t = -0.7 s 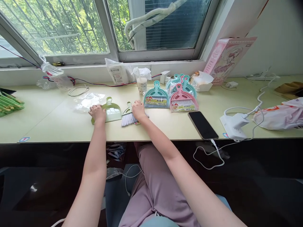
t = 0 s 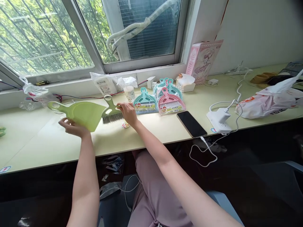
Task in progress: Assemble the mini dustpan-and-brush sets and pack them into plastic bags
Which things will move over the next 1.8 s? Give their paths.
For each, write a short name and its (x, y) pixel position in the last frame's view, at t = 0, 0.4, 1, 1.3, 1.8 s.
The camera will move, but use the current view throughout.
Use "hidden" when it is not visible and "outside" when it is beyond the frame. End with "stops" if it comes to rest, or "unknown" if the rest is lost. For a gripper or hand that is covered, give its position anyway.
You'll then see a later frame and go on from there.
green mini dustpan: (105, 121) (109, 118) (115, 119) (115, 119) (110, 116)
green mini brush with gray bristles: (113, 112) (115, 115) (116, 117) (116, 117) (111, 115)

